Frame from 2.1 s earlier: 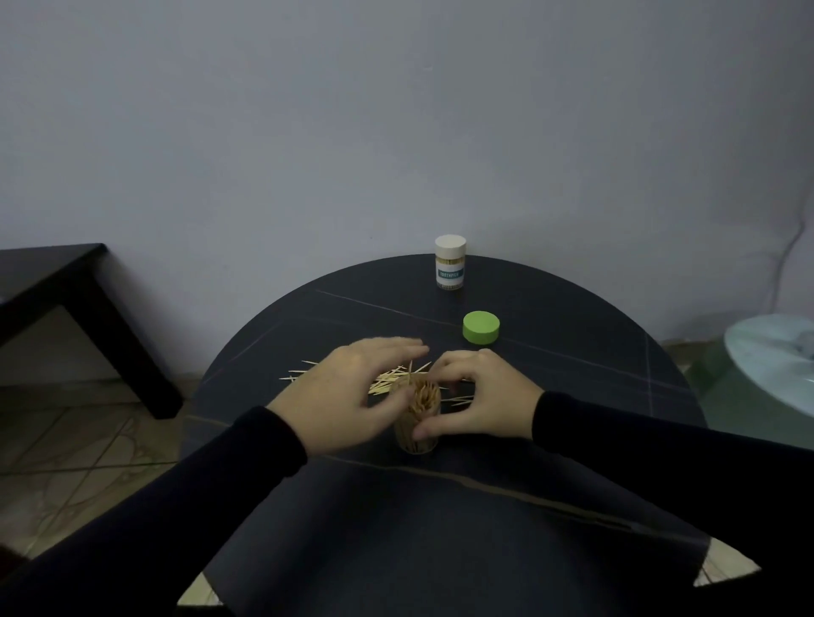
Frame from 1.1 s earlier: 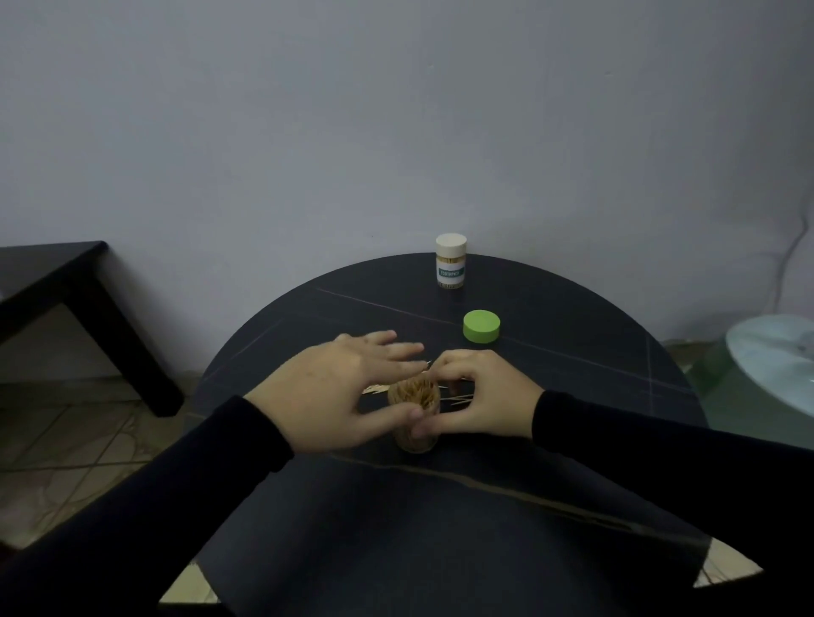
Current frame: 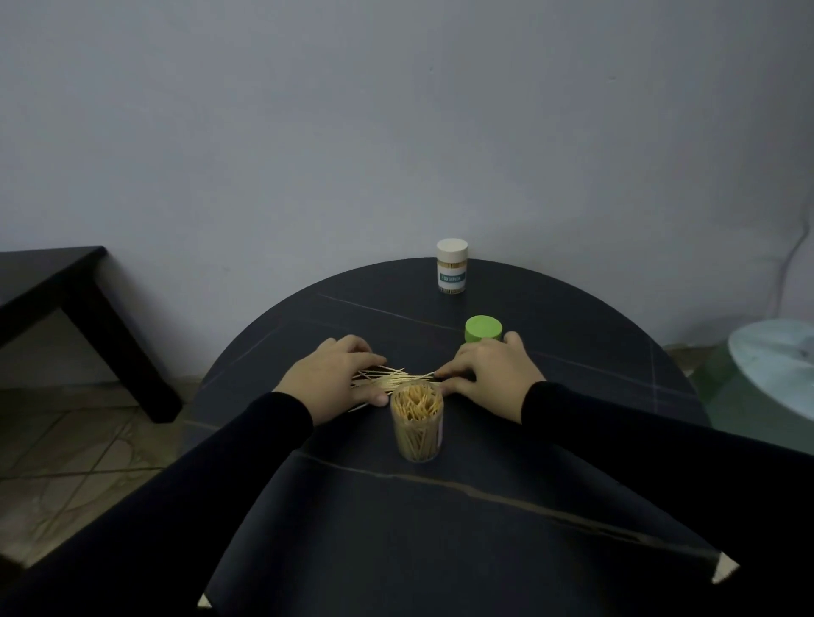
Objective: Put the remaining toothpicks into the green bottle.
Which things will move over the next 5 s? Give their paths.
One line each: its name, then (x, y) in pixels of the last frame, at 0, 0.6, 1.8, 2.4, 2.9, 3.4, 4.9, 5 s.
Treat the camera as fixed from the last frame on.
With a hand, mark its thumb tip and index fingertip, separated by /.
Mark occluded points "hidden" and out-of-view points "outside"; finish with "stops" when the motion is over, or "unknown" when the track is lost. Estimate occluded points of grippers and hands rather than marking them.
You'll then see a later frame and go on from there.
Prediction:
bunch of wooden toothpicks: (379, 378) (400, 375) (404, 305) (407, 328) (419, 366) (422, 377) hidden hidden
bunch of wooden toothpicks: (432, 377) (441, 376) (446, 316) (430, 342) (426, 367) (426, 377) hidden hidden
left hand: (391, 394)/(390, 356) (404, 367)/(400, 363) (396, 326)/(404, 321) (407, 354)/(424, 353) (418, 386)/(430, 380) (428, 401)/(425, 395) (402, 385)/(422, 384) (392, 389)/(417, 385)
right hand: (432, 380)/(431, 365) (449, 368)/(452, 366) (438, 312)/(429, 306) (423, 353)/(414, 348) (423, 374)/(416, 359) (421, 380)/(416, 372) (433, 384)/(431, 389) (437, 403)/(435, 399)

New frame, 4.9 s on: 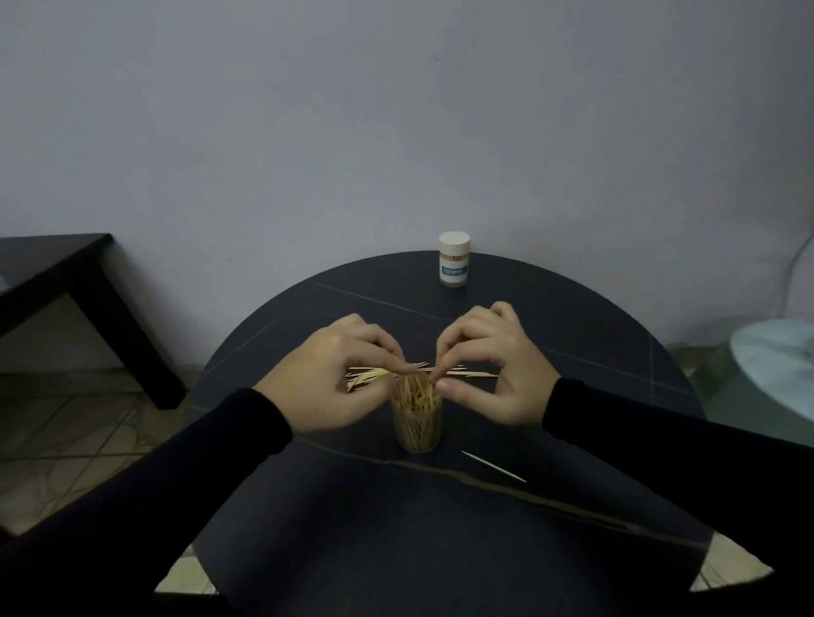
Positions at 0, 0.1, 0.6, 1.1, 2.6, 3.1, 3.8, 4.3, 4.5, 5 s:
single wooden toothpick: (493, 467) (493, 467) (493, 467) (493, 467) (492, 466) (471, 385) hidden hidden hidden hidden
bunch of wooden toothpicks: hidden hidden hidden hidden (377, 374) (401, 368) (404, 370) (402, 367) stops
left hand: (400, 373)/(419, 373) (390, 376)/(415, 373) (398, 395)/(434, 377) (389, 381)/(418, 382) (384, 382)/(381, 355) (404, 366)/(401, 357) (406, 368)/(406, 356) (407, 364)/(405, 362) (406, 367)/(411, 361) (393, 350)/(398, 350)
right hand: (430, 373)/(429, 378) (434, 391)/(432, 388) (424, 417)/(422, 343) (419, 413)/(413, 338) (479, 474)/(486, 446) (467, 381)/(467, 374) (440, 363)/(428, 345) (449, 363)/(449, 352) (452, 366)/(454, 350) (460, 367)/(442, 356)

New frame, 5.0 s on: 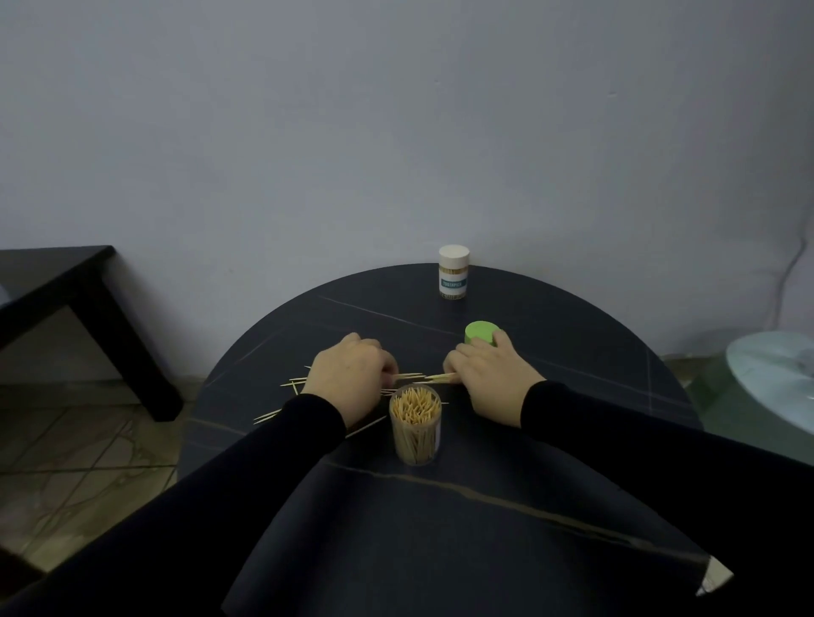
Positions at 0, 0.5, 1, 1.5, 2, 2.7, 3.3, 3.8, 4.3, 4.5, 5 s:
bunch of wooden toothpicks: (399, 375) (397, 365) (391, 325) (409, 374) (409, 390) hidden hidden hidden hidden hidden hidden
bunch of wooden toothpicks: (440, 378) (441, 364) (438, 335) (426, 359) (418, 393) hidden hidden hidden hidden hidden hidden
left hand: (394, 363)/(398, 363) (390, 355)/(396, 357) (389, 324)/(397, 313) (409, 382)/(415, 368) (412, 387)/(419, 359) (433, 409)/(434, 343) (441, 481)/(436, 363) (443, 418)/(434, 357) (448, 434)/(433, 365) (450, 437)/(435, 360) (450, 443)/(451, 352)
right hand: (460, 380)/(442, 368) (449, 363)/(438, 369) (434, 331)/(414, 328) (419, 357)/(401, 359) (412, 388)/(416, 386) (413, 440)/(411, 402) (411, 440)/(409, 398) (411, 432)/(410, 401) (414, 434)/(412, 398) (414, 435)/(414, 399) (416, 430)/(407, 385)

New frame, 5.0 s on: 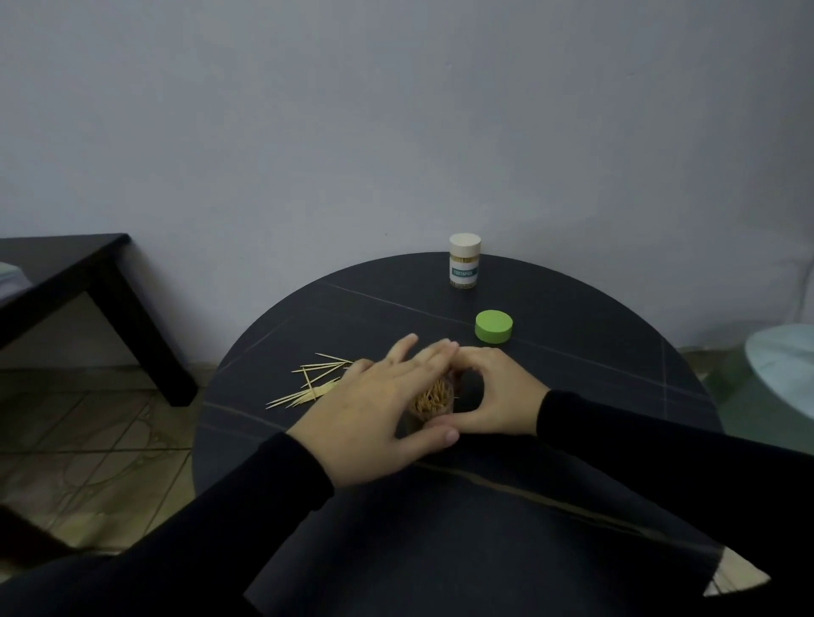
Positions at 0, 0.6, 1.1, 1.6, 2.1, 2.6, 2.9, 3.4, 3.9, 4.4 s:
bunch of wooden toothpicks: hidden hidden (334, 385) (338, 399) (351, 407) (364, 387) (387, 401) (360, 414) (375, 412) (397, 401)
bunch of wooden toothpicks: hidden hidden (383, 377) (383, 377) (383, 377) (403, 373) (405, 377) hidden hidden hidden
single wooden toothpick: hidden hidden hidden hidden (316, 452) (316, 452) (316, 452) (320, 465) (334, 433) hidden
left hand: (460, 430)/(462, 339) (434, 405)/(437, 401) (354, 434)/(305, 378) (353, 416)/(330, 381) (330, 357)/(330, 331) (386, 379)/(377, 373) (391, 408)/(400, 392) (336, 475)/(361, 399) (392, 426)/(387, 402) (404, 406)/(403, 388)
right hand: (426, 417)/(416, 373) (430, 418)/(421, 385) (450, 412)/(496, 387) (443, 373)/(443, 375) (421, 373)/(398, 347) (419, 370)/(412, 367) (424, 372)/(417, 369) (437, 373)/(433, 367) (438, 372)/(434, 369) (435, 383)/(397, 370)

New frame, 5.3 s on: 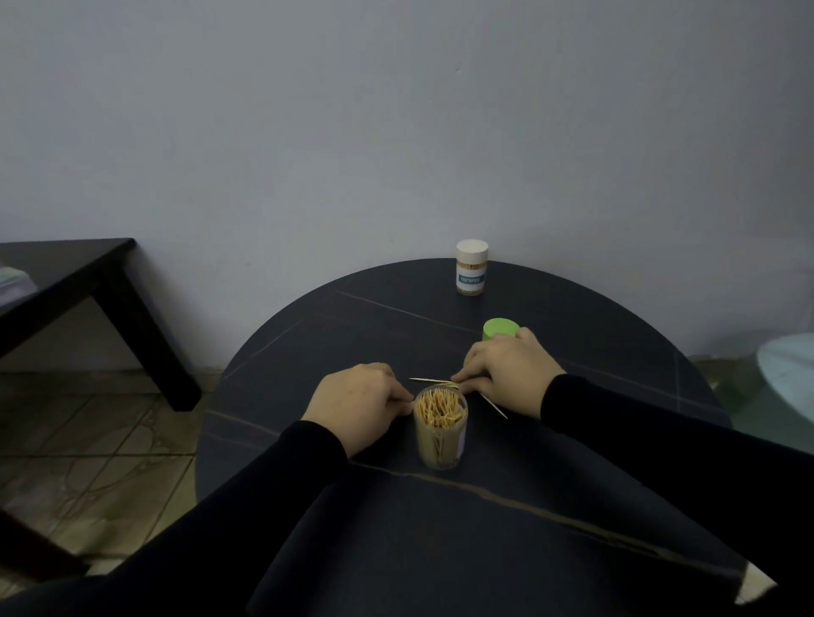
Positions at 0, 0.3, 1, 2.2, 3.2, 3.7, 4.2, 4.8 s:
bunch of wooden toothpicks: hidden hidden (411, 396) (416, 345) (437, 404) hidden hidden hidden
bunch of wooden toothpicks: (448, 383) (456, 388) (449, 386) (447, 361) (453, 403) hidden hidden hidden
left hand: (413, 392)/(421, 392) (410, 385)/(413, 391) (416, 377)/(415, 381) (417, 346)/(426, 344) (431, 389)/(439, 345) (443, 404)/(460, 376) (441, 432)/(464, 393) (440, 416)/(455, 386)
right hand: (455, 379)/(444, 373) (456, 379)/(456, 376) (462, 373)/(458, 368) (446, 345)/(432, 344) (458, 388)/(433, 353) (449, 432)/(431, 384) (444, 433)/(432, 388) (443, 432)/(435, 390)

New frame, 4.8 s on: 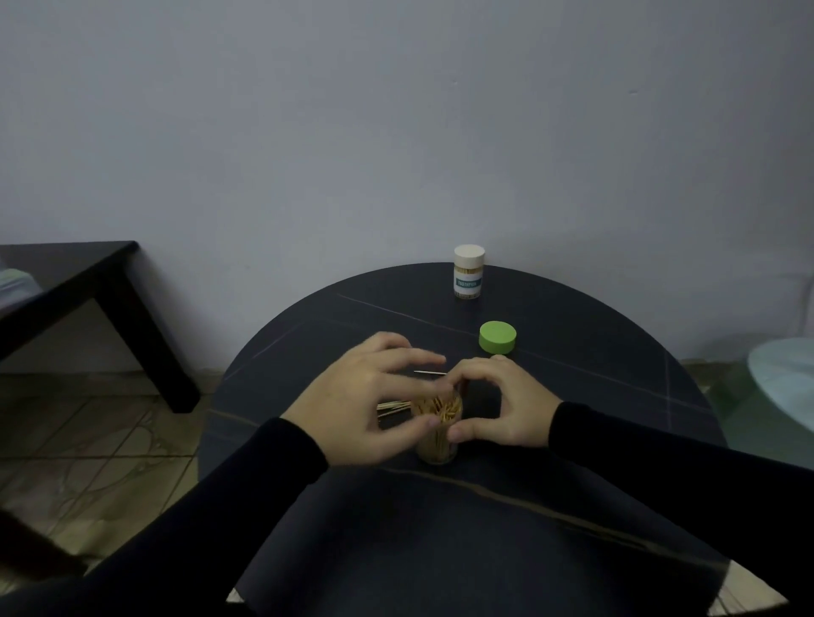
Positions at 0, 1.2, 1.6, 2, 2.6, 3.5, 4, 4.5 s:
bunch of wooden toothpicks: (394, 407) (362, 406) (377, 400) (395, 389) (402, 391) (403, 351) (414, 333) (425, 374)
bunch of wooden toothpicks: hidden hidden hidden (435, 378) (443, 381) (448, 360) (450, 339) (439, 380)
left hand: (437, 414)/(451, 386) (353, 429)/(363, 396) (365, 404)/(368, 396) (387, 383)/(394, 373) (392, 375)/(395, 380) (393, 355)/(395, 362) (414, 331)/(425, 327) (427, 379)/(440, 371)
right hand: (440, 430)/(432, 390) (416, 391)/(397, 384) (419, 386)/(406, 387) (440, 374)/(436, 354) (451, 371)/(457, 356) (454, 354)/(447, 356) (446, 332)/(434, 334) (436, 370)/(426, 372)

